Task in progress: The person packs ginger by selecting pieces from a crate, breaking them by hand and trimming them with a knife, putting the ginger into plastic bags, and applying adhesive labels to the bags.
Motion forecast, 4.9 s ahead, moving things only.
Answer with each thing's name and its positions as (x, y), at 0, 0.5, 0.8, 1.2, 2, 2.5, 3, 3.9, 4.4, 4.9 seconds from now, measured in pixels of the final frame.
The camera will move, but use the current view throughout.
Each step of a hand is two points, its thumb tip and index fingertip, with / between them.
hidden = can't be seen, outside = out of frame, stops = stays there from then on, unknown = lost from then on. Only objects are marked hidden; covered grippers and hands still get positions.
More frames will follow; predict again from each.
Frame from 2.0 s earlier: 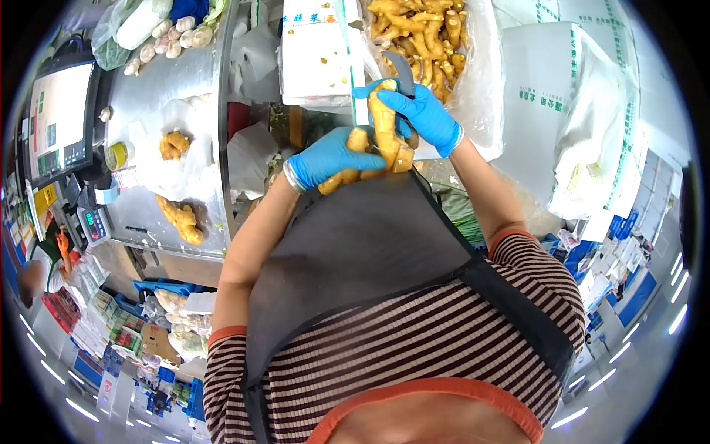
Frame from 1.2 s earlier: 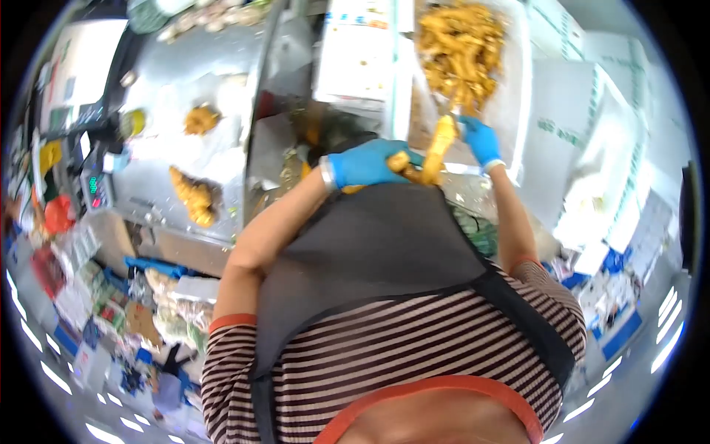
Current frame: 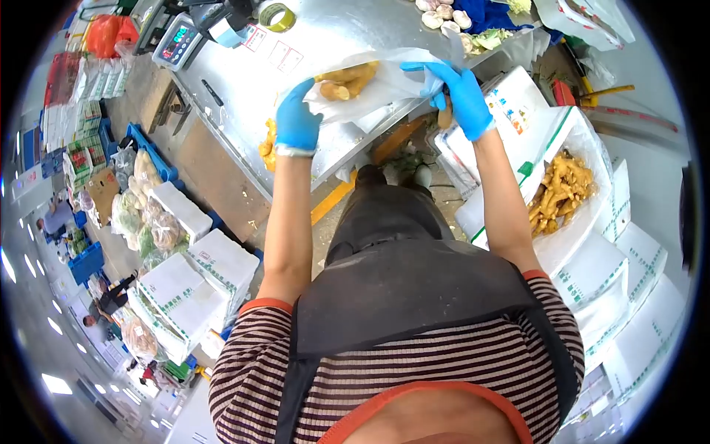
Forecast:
curved knife with wooden handle: (449, 83) (318, 149) (229, 209) (244, 189) (503, 218) (533, 258) (574, 259) (560, 257) (548, 229) (525, 188)
large branched ginger root: (348, 80) (251, 237) (206, 251) (219, 216) hidden hidden hidden hidden hidden hidden
clear plastic bag: (361, 87) (257, 234) (217, 241) (232, 208) (228, 194) stops
small ginger piece: hidden hidden hidden hidden hidden hidden hidden (559, 250) (556, 248) (488, 194)
left hand: (326, 106)/(309, 82) (209, 280)/(208, 261) (211, 269)/(193, 257) (211, 227)/(214, 222) (380, 192)/(390, 166) (525, 251)/(540, 233) (496, 275)/(507, 262) (543, 245)/(550, 228) (557, 258)/(556, 251) (489, 185)/(497, 189)
right hand: (434, 65)/(418, 75) (285, 201)/(271, 200) (200, 229)/(201, 231) (220, 199)/(226, 196) (494, 210)/(489, 190) (542, 248)/(537, 247) (578, 258)/(574, 250) (569, 249)/(567, 238) (572, 237)/(580, 227) (531, 209)/(529, 195)

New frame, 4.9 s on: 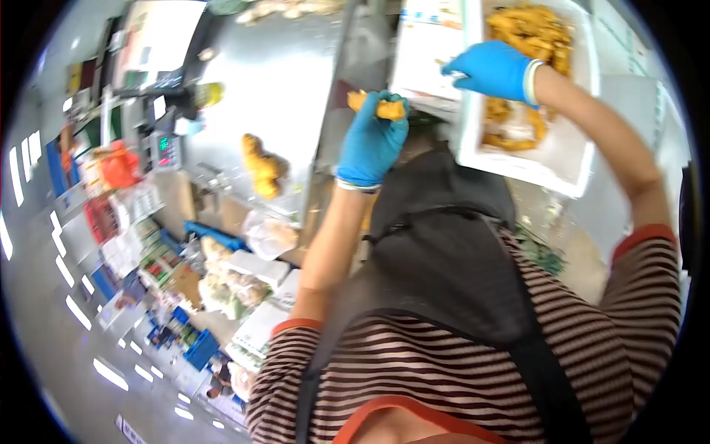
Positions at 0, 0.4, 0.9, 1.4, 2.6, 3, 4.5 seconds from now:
curved knife with wooden handle: (453, 69) (286, 197) (257, 243) (246, 176) (288, 67) stops
clear plastic bag: (270, 233) (270, 233) (270, 233) (270, 233) (270, 233) (266, 234) (239, 220)
small ginger piece: (376, 105) (267, 231) (254, 245) (272, 237) hidden hidden hidden
left hand: (369, 98)/(383, 94) (259, 228)/(267, 218) (256, 248)/(255, 243) (268, 241)/(271, 237) (254, 252)/(248, 265) (261, 252)/(263, 248) (239, 229)/(215, 209)
right hand: (457, 83)/(449, 71) (284, 204)/(288, 198) (250, 256)/(258, 251) (233, 200)/(237, 193) (147, 296)/(151, 304) (243, 157)/(248, 147) (230, 230)/(229, 222)

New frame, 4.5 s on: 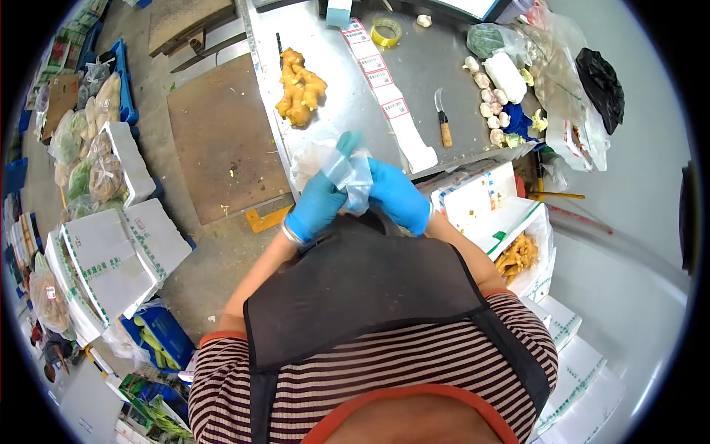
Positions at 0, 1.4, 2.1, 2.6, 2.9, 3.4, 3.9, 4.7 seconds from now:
clear plastic bag: (333, 172) (341, 170) (352, 156) (352, 156) (356, 148) (315, 155) (234, 220) (75, 317)
adhesive barcode label: (387, 93) (387, 93) (387, 93) (412, 56) (394, 73) (326, 119) (232, 202) hidden
strip of barcode labels: (387, 93) (387, 93) (389, 96) (379, 88) (364, 96) stops
left hand: (354, 194)/(356, 143) (374, 163)/(356, 156) (383, 93)/(383, 96) (373, 89)/(373, 87) (370, 159)/(368, 135) (292, 164)/(281, 151) (198, 224)/(188, 211) (78, 340)/(85, 350)
right hand: (357, 189)/(346, 172) (351, 125)/(353, 126) (398, 84)/(394, 78) (425, 54)/(422, 57) (410, 79)/(410, 74) (353, 123)/(348, 110) (242, 221)/(198, 195) (150, 270)/(137, 253)

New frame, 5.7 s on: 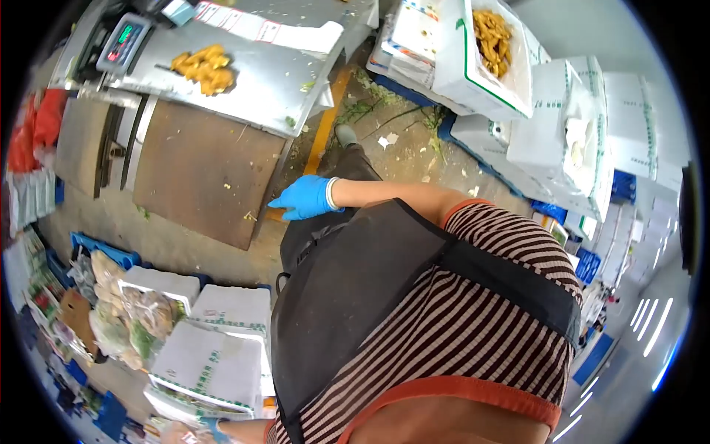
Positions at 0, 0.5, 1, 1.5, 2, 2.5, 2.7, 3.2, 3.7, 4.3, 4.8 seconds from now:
clear plastic bag: hidden (332, 82) (399, 86) (390, 66) (429, 67) (441, 33) (460, 32) (489, 44) (492, 34) (480, 25) (479, 13)
large branched ginger root: hidden hidden hidden hidden (482, 25) (482, 25) (482, 24) (490, 32) (497, 29) (504, 38) (508, 39)
left hand: (183, 386)/(185, 393) (303, 154)/(287, 148) (374, 104)/(359, 99) (388, 80)/(383, 84) (364, 66)/(355, 58) (424, 22)/(418, 4) (445, 22)/(439, 1) (498, 40)/(490, 32) (499, 40)/(493, 37) (497, 50)/(486, 47) (493, 36)/(491, 29)
right hand: (288, 217)/(273, 203) (333, 97)/(335, 96) (393, 106)/(392, 106) (405, 87)/(405, 91) (473, 44)/(460, 43) (496, 22)/(481, 20) (487, 27)/(472, 26) (503, 44)/(495, 44) (511, 36)/(510, 42) (513, 42)/(506, 40) (517, 51)/(517, 50)

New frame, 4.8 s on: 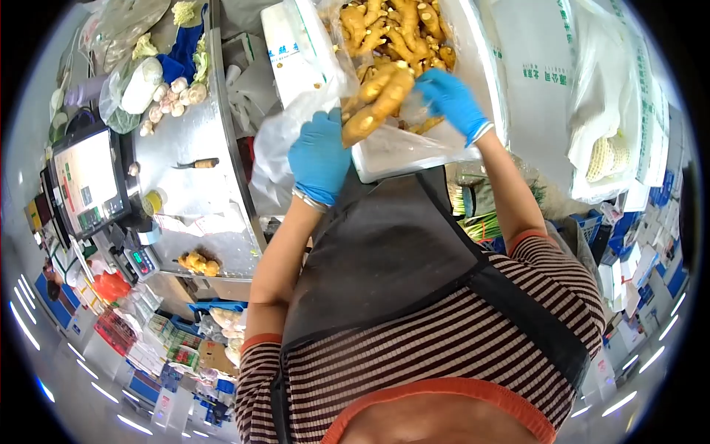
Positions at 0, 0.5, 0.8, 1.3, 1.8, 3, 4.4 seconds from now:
curved knife with wooden handle: (196, 164) (196, 164) (196, 164) (196, 164) (196, 164) (206, 182) (419, 108)
clear plastic bag: (286, 144) (287, 114) (256, 112) (251, 186) (257, 307) (259, 293) (259, 293)
large branched ginger root: (377, 102) (369, 111) (360, 120) (233, 219) (246, 324) (234, 326) hidden
left hand: (344, 134)/(336, 116) (299, 128)/(277, 81) (214, 142)/(199, 133) (258, 262)/(254, 263) (250, 353)/(249, 349) (230, 299)/(223, 293) (363, 171)/(363, 152)
right hand: (415, 95)/(420, 79) (395, 122)/(376, 87) (391, 103)/(374, 107) (244, 204)/(240, 203) (251, 316)/(253, 314) (207, 185)/(205, 181) (398, 122)/(390, 115)

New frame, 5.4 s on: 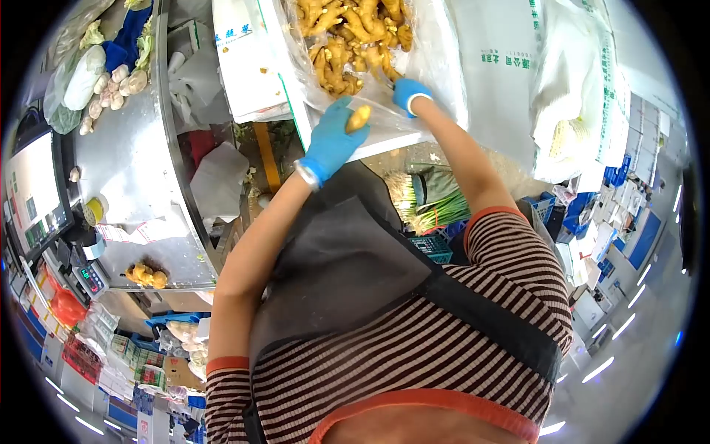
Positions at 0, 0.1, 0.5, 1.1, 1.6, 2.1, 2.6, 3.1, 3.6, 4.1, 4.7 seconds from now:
curved knife with wooden handle: (393, 83) (389, 78) (370, 56) (393, 114) (444, 153) (418, 114) (382, 68) (415, 54) (375, 67) hidden hidden
finger-shaped ginger piece: (358, 119) (364, 121) (359, 133) (350, 145) (276, 164) (245, 157) (276, 133) (346, 91) (318, 110) (321, 116) (253, 134)
knobby ginger piece: hidden hidden hidden hidden hidden (390, 73) (386, 89) (368, 84) (339, 98) (351, 103) (273, 121)
left hand: (363, 128)/(354, 116) (366, 131)/(356, 116) (362, 144)/(360, 126) (336, 147)/(338, 139) (287, 173)/(289, 157) (263, 158)/(265, 146) (300, 133)/(304, 121) (381, 102)/(376, 92) (351, 115)/(341, 105) (360, 122)/(351, 98) (283, 122)/(282, 104)
right hand: (391, 91)/(398, 88) (403, 88)/(407, 86) (363, 64)/(364, 58) (389, 140)/(394, 141) (425, 164)/(419, 150) (368, 116)/(355, 104) (379, 88)/(378, 79) (384, 55)/(383, 56) (372, 75)/(366, 64) (380, 65)/(385, 64) (364, 40)/(379, 6)

